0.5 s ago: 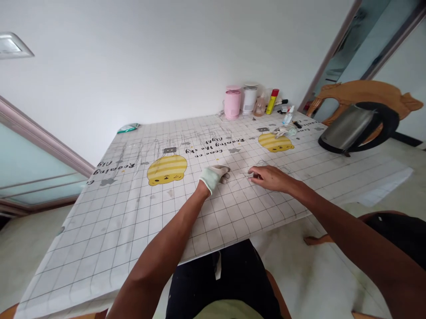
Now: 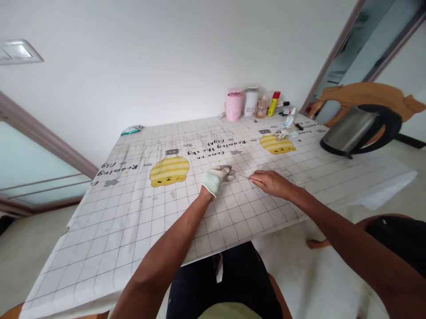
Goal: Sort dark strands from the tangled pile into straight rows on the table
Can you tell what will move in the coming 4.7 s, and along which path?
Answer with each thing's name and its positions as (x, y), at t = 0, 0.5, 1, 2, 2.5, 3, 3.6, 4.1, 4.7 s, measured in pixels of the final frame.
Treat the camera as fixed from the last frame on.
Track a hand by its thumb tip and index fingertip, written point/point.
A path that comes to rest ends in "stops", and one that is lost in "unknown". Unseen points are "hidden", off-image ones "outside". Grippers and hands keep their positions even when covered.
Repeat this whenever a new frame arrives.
thin dark strand: (242, 176) (240, 174) (218, 172) (192, 167) (193, 170) (193, 171) (193, 173) (189, 175) (188, 178)
left hand: (229, 168)/(231, 168) (222, 162)/(223, 162) (206, 167)/(205, 169) (189, 167)/(192, 164) (191, 173)/(195, 170) unknown
right hand: (252, 180)/(253, 186) (256, 186)/(258, 190) (234, 170)/(228, 167) (197, 168)/(198, 174) (196, 170)/(204, 179) (196, 171)/(203, 180) (194, 175)/(192, 178) (192, 174)/(191, 176) (195, 176)/(205, 189)

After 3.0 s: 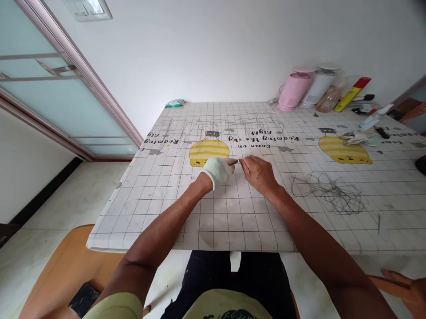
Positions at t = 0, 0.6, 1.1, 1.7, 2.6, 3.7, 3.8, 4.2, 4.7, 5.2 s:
thin dark strand: (238, 160) (238, 163) (236, 164) (234, 167) (236, 165) (235, 171) (234, 171) (229, 158) (220, 140) (218, 137)
right hand: (242, 160)/(248, 172) (241, 165)/(236, 167) (242, 164)/(237, 165) (245, 167)/(252, 183) (254, 161)/(242, 174) (238, 178)/(244, 185) (238, 177)/(247, 185) (229, 156)/(237, 163) (219, 139)/(220, 143) (219, 138)/(221, 142)

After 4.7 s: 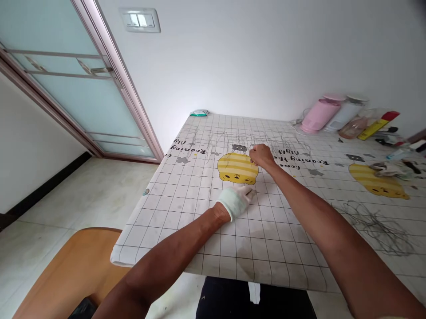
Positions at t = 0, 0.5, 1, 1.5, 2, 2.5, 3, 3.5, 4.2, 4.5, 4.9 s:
thin dark strand: hidden hidden hidden hidden (353, 211) (391, 206) (396, 207) (417, 206) (333, 193) (293, 186) (277, 180)
right hand: (249, 154)/(250, 158) (248, 153)/(249, 157) (391, 193)/(390, 199) (401, 227)/(399, 232) (362, 217)/(358, 223) (395, 202)/(392, 207) (390, 203)/(396, 207) (424, 204)/(415, 203) (348, 194)/(331, 192) (305, 185)/(296, 186) (296, 187)/(286, 178)

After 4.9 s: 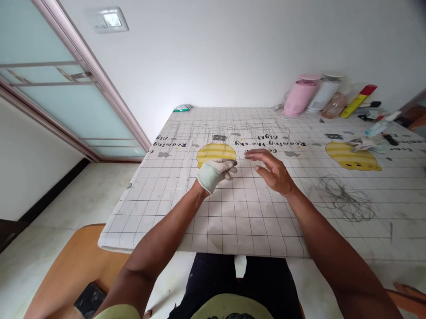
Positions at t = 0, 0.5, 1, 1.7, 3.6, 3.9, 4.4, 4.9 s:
thin dark strand: (240, 162) (235, 164) (239, 166) (236, 169) (238, 167) (244, 167) (241, 169) (236, 170)
left hand: (234, 162)/(236, 164) (222, 154)/(225, 161) (233, 156)/(235, 163) (230, 164)/(231, 171) (223, 156)/(229, 157) (233, 176)/(235, 172) unknown
right hand: (254, 167)/(245, 159) (255, 165)/(250, 168) (249, 164)/(246, 165) (245, 172)/(241, 176) (245, 167)/(253, 178) (249, 166)/(255, 177) (246, 169)/(250, 178) (240, 176)/(239, 174)

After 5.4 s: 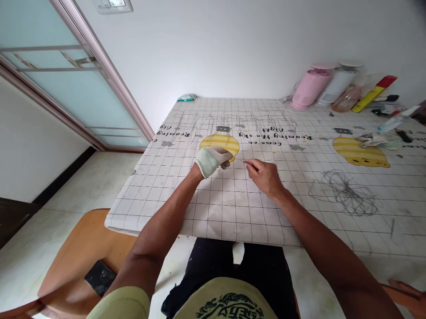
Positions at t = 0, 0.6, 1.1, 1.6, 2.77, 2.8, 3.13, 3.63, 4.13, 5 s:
thin dark strand: (238, 160) (238, 161) (235, 162) (244, 159) (237, 163) (237, 163) (237, 163) (244, 142) (246, 132) hidden
left hand: (231, 155)/(231, 160) (229, 155)/(230, 158) (225, 152)/(229, 155) (201, 126)/(210, 136) (226, 160)/(230, 158) (226, 160)/(230, 158) (226, 159)/(230, 157) (216, 144)/(219, 148) (218, 146)/(219, 145) (222, 152)/(222, 154)
right hand: (245, 164)/(242, 167) (253, 165)/(243, 168) (246, 172)/(240, 177) (255, 165)/(252, 166) (244, 167)/(246, 174) (243, 166)/(246, 175) (241, 165)/(245, 171) (246, 144)/(246, 149) (247, 131)/(247, 136) (368, 168)/(366, 173)

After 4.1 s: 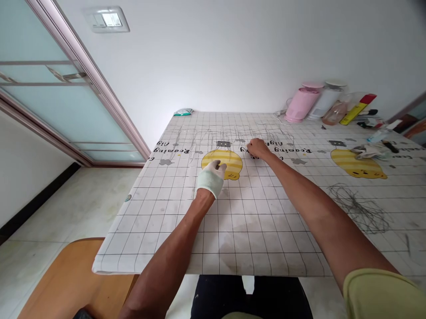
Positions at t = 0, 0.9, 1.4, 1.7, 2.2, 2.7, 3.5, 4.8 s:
thin dark strand: hidden hidden (332, 209) (337, 213) (312, 194) (262, 192) (260, 190) (255, 189)
left hand: (223, 164)/(223, 163) (228, 170)/(226, 171) (228, 172)/(226, 170) (230, 172)/(228, 171) (250, 177)/(249, 178) (264, 185)/(260, 193) (260, 189)/(255, 204) (250, 180)/(255, 180)
right hand: (248, 146)/(248, 151) (374, 183)/(373, 188) (344, 221)/(336, 226) (346, 219)/(340, 224) (319, 192)/(319, 195) (268, 191)/(269, 196) (265, 188)/(268, 198) (272, 191)/(266, 196)

